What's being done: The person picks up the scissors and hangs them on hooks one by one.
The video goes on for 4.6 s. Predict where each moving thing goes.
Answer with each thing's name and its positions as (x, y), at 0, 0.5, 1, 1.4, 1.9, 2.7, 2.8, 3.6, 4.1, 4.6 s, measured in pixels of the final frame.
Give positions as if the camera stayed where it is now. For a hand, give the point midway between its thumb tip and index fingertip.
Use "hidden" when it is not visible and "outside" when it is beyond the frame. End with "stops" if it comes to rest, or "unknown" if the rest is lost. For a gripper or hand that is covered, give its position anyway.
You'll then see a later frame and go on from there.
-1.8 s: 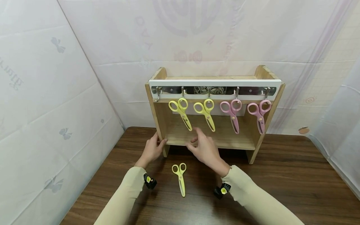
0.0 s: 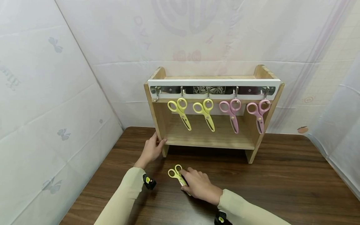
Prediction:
yellow scissors: (179, 178) (180, 178) (181, 176) (182, 174) (183, 170) (179, 141) (177, 137) (163, 117) stops
right hand: (176, 182) (183, 184) (184, 180) (185, 179) (186, 174) (183, 146) (182, 142) (164, 125) stops

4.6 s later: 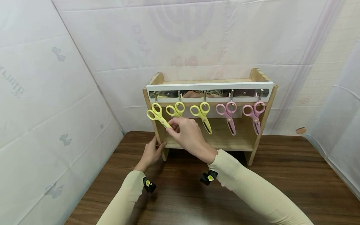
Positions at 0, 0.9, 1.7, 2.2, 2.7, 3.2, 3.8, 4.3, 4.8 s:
left hand: (160, 139) (159, 139) (159, 139) (159, 138) (159, 139) (160, 138) (159, 139) (157, 142) (157, 146)
right hand: (162, 128) (161, 130) (160, 131) (160, 133) (159, 133) (159, 133) (160, 133) (162, 135) (168, 141)

